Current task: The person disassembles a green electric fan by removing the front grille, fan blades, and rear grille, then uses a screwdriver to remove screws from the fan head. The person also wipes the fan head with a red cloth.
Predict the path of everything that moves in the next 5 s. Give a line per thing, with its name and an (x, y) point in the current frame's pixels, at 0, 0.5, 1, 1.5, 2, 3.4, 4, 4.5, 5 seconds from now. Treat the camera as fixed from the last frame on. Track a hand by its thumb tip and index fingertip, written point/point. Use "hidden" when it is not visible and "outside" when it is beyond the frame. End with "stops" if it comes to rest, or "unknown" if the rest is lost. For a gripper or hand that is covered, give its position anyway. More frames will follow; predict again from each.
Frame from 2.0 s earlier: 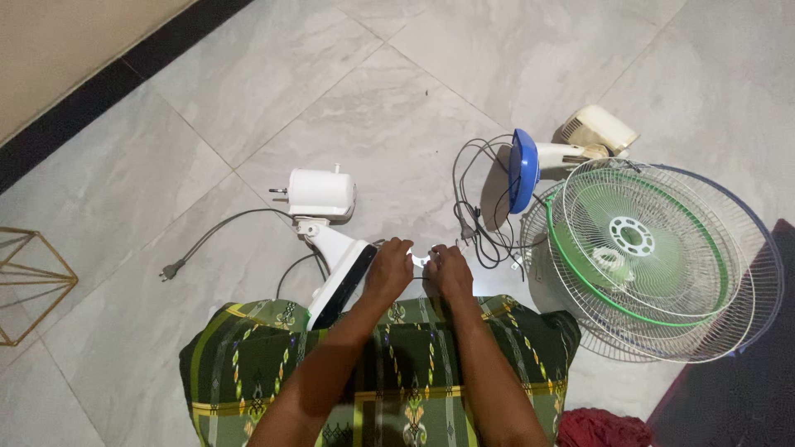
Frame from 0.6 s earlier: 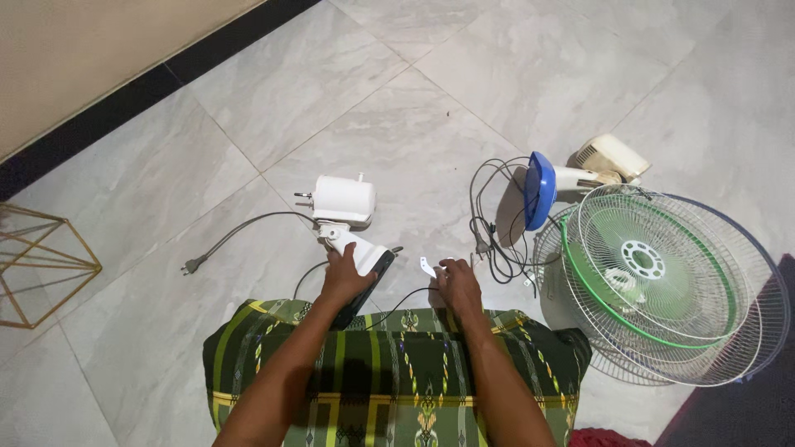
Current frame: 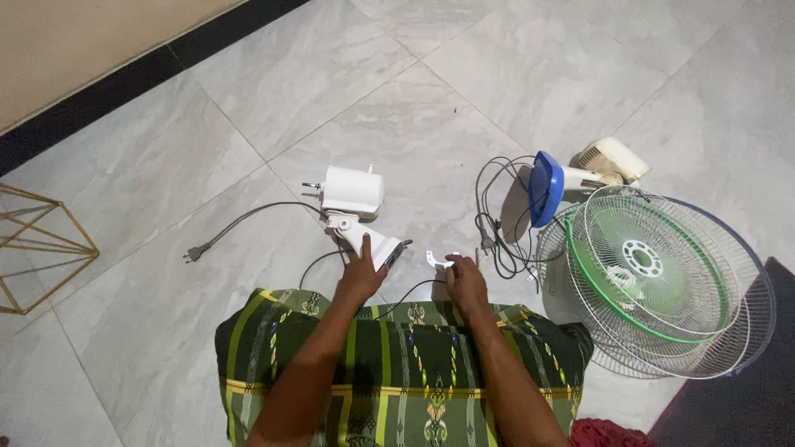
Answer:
white fan motor head with stand: (355, 223) (347, 225) (343, 229) (351, 229) (365, 231) (274, 279) stops
red cloth: (607, 435) (607, 435) (607, 435) (607, 435) outside (411, 300) (422, 292) (406, 289) (418, 259)
left hand: (386, 269)/(363, 233) (386, 269)/(363, 233) (388, 264)/(362, 233) (390, 269)/(364, 232) (391, 268)/(367, 230) (404, 278)/(410, 247) (388, 267)/(392, 258) (386, 249)/(394, 247) (391, 221)/(377, 220)
right hand: (449, 270)/(449, 257) (399, 284)/(396, 262) (375, 289)/(384, 260) (584, 308)/(578, 312) (589, 437)/(639, 426) (438, 291)/(442, 258) (485, 251)/(478, 261) (433, 274)/(431, 262) (461, 225)/(473, 229)

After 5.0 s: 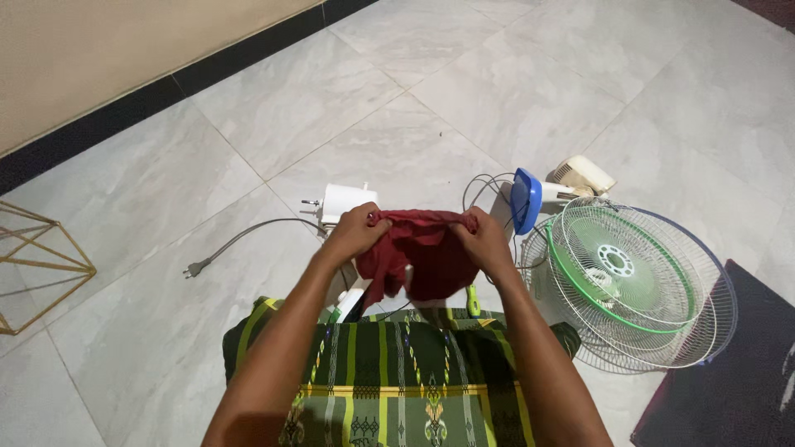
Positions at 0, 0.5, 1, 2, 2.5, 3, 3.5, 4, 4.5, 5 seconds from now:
red cloth: (419, 253) (433, 249) (425, 266) (427, 260) (450, 255) (434, 250) (436, 264) (413, 231) (395, 234) (370, 231)
left hand: (391, 223)/(377, 224) (409, 223)/(409, 217) (400, 234)/(412, 224) (407, 222)/(422, 230) (407, 233)/(399, 231) (408, 232)/(405, 232) (429, 269)/(421, 247) (396, 226)/(423, 237) (371, 287)/(351, 261) (367, 296)/(360, 285)
right hand: (453, 226)/(463, 230) (443, 228)/(447, 219) (472, 249)/(464, 247) (465, 207)/(475, 192) (457, 235)/(452, 215) (452, 250)/(449, 232) (449, 226)/(449, 214) (408, 243)/(420, 215) (389, 248)/(390, 232) (379, 255)/(371, 244)

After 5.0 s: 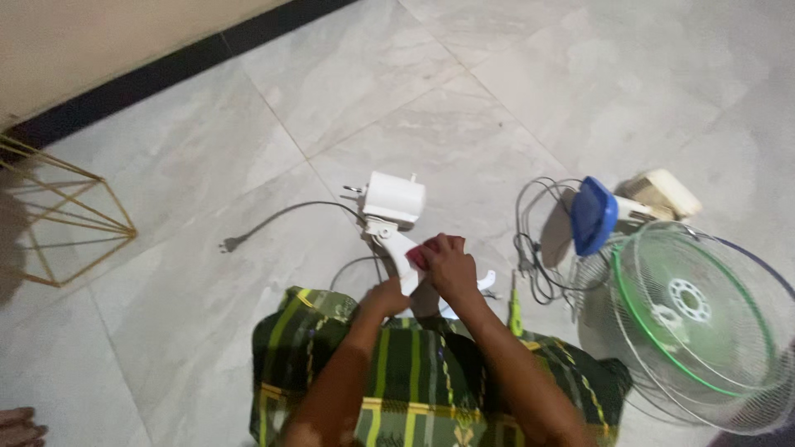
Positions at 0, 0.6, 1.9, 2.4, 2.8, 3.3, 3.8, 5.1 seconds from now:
white fan motor head with stand: (391, 228) (388, 220) (399, 201) (394, 198) (390, 196) (385, 180) (384, 180) (391, 183)
red cloth: (429, 252) (404, 241) (431, 233) (396, 186) (390, 182) (402, 191) (399, 189) (382, 173)
left hand: (409, 304)/(402, 289) (406, 302)/(400, 293) (405, 230)/(376, 202) (409, 232)/(376, 206) (408, 234)/(389, 206) (401, 225)/(380, 218) (408, 227)/(382, 219) (404, 235)/(387, 225)
right hand: (428, 266)/(421, 253) (396, 257)/(392, 252) (438, 243)/(439, 215) (397, 208)/(388, 185) (386, 208)/(379, 186) (395, 221)/(393, 206) (393, 219)/(389, 207) (386, 181)/(378, 175)

